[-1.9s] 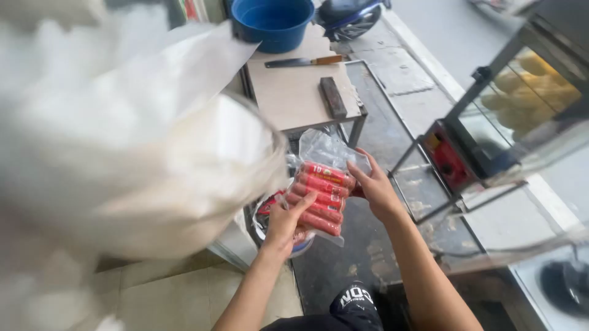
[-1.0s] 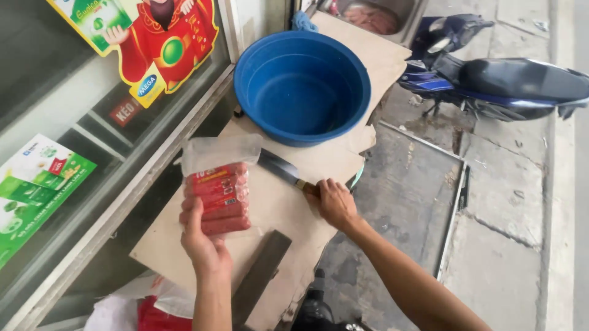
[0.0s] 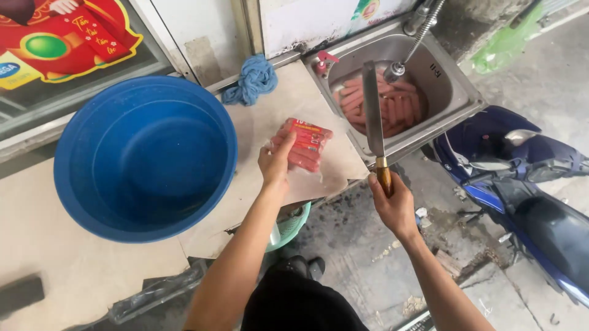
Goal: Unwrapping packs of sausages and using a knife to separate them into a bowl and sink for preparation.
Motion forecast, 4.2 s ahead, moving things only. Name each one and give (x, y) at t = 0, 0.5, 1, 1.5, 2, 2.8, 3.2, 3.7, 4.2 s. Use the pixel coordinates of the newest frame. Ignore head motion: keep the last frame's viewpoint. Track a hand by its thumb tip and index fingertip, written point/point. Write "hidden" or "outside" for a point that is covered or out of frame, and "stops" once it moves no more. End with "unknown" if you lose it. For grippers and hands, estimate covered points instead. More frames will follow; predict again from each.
plastic sausage pack with red label: (302, 145) (284, 119) (288, 121) (284, 124) (284, 126) (278, 148) (284, 143) (293, 146) (296, 144)
knife with wooden handle: (376, 133) (327, 119) (324, 125) (313, 127) (354, 134) (274, 88) (279, 91) stops
left hand: (298, 130)/(280, 141) (297, 149)/(253, 105) (310, 148)/(252, 128) (308, 151)/(255, 127) (302, 149)/(255, 129) (272, 157)/(246, 155) (266, 143)/(258, 144) (289, 166)/(281, 151) (301, 167)/(290, 158)
right hand: (373, 180)/(378, 181) (352, 141)/(344, 124) (364, 130)/(341, 123) (348, 135)/(325, 127) (393, 140)/(363, 128) (298, 115)/(287, 107) (291, 148)/(281, 129) (298, 146)/(284, 131) (298, 146)/(283, 132)

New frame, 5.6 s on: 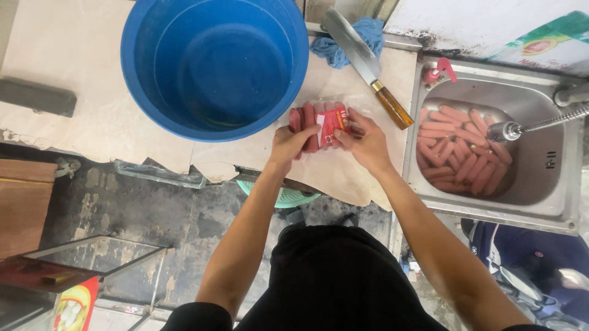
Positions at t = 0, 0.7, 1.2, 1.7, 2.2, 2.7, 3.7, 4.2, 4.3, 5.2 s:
plastic sausage pack with red label: (324, 125) (323, 90) (322, 73) stops
knife with wooden handle: (367, 70) (367, 70) (384, 64) (427, 125) (391, 126) (386, 122) (383, 138) (401, 127) (397, 127) (378, 120)
pink sausage: hidden hidden (368, 98) (399, 95) (397, 103) (390, 105) (397, 105) (395, 106) (396, 107) (388, 106)
left hand: (319, 129)/(307, 137) (306, 88)/(287, 77) (347, 107)/(343, 90) (363, 111)/(360, 87) (378, 125)/(379, 116) (375, 135)/(376, 125) (373, 142)/(376, 133) (371, 129)/(366, 124) (374, 127)/(365, 124) (372, 137)/(372, 129)
right hand: (331, 134)/(347, 110) (360, 98)/(360, 89) (388, 97)/(394, 74) (424, 137)/(426, 152) (399, 152)/(395, 135) (393, 144)/(389, 127) (393, 160)/(389, 142) (406, 149)/(402, 136) (403, 150)/(399, 136) (388, 146)/(384, 130)

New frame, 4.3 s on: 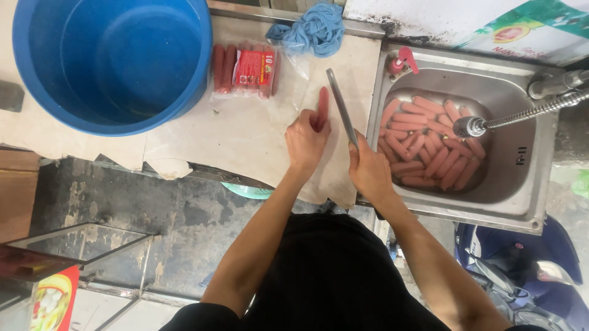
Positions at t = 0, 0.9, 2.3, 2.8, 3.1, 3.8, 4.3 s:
knife with wooden handle: (347, 124) (326, 116) (350, 126) (348, 129) (348, 124) (334, 124) (328, 125)
pink sausage: (322, 109) (316, 107) (90, 41) stops
pink sausage: hidden hidden hidden (237, 71) (324, 108) stops
left hand: (325, 124)/(316, 120) (323, 134)/(324, 125) (220, 42)/(212, 54) (244, 95)/(245, 91) (325, 128)/(327, 105) (328, 134)/(329, 122) (323, 141)/(327, 130)
right hand: (352, 148)/(351, 133) (336, 145)/(334, 127) (353, 145)/(355, 132) (350, 149)/(351, 135) (353, 146)/(354, 132) (342, 150)/(341, 134) (337, 149)/(335, 131)

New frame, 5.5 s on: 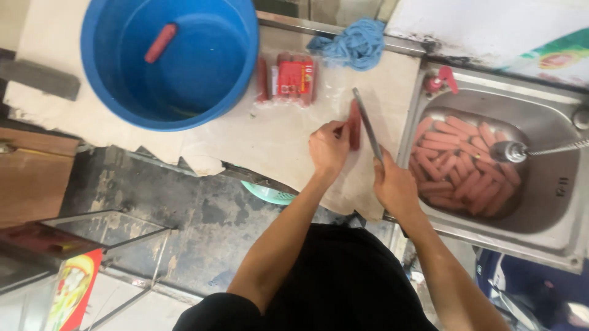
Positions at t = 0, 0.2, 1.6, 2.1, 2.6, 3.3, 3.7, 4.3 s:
knife with wooden handle: (372, 138) (372, 140) (359, 126) (361, 139) (369, 140) (364, 139) stops
pink sausage: (354, 125) (353, 125) (353, 116) (357, 115) (353, 114) (351, 112) (358, 113) (360, 112)
red wrapper scrap: (330, 126) (323, 127) hidden hidden (308, 132) stops
left hand: (345, 124)/(342, 127) (318, 131)/(312, 135) (350, 140)/(351, 133) (353, 135)/(350, 129) (318, 131)/(312, 122) (357, 137)/(355, 130) stops
right hand: (376, 162)/(376, 148) (376, 161)/(376, 147) (364, 155)/(364, 134) (365, 165)/(366, 147) (371, 164)/(372, 148) stops

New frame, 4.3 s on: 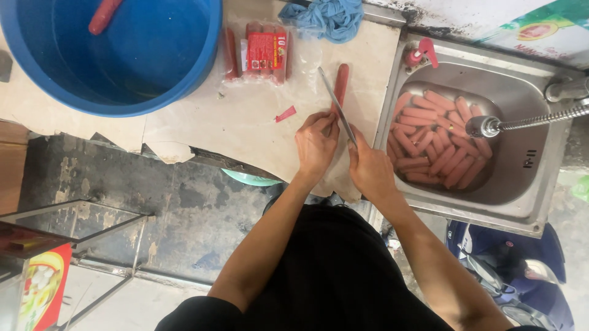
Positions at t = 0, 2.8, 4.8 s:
knife with wooden handle: (343, 119) hidden (327, 122)
pink sausage: (105, 13) outside outside
pink sausage: (340, 90) hidden outside
left hand: (336, 121)/(336, 115) outside outside
right hand: (351, 147)/(349, 126) outside outside

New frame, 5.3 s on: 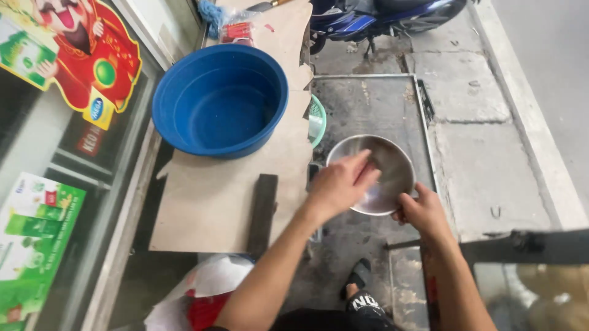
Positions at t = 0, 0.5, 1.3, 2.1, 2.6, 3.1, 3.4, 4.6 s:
pink sausage: (363, 172) (312, 71) (271, 63) stops
pink sausage: (370, 177) (321, 70) (278, 56) stops
stainless steel bowl: (370, 175) (318, 60) (275, 51) stops
large blue plastic basin: (220, 101) (221, 105) (235, 86) stops
left hand: (379, 176)/(374, 158) (314, 66)/(303, 57) outside outside outside outside/(273, 3) (285, 11)/(281, 14) (285, 0)/(282, 10)
right hand: (402, 199)/(403, 193) (346, 52)/(345, 50) outside outside outside outside outside outside

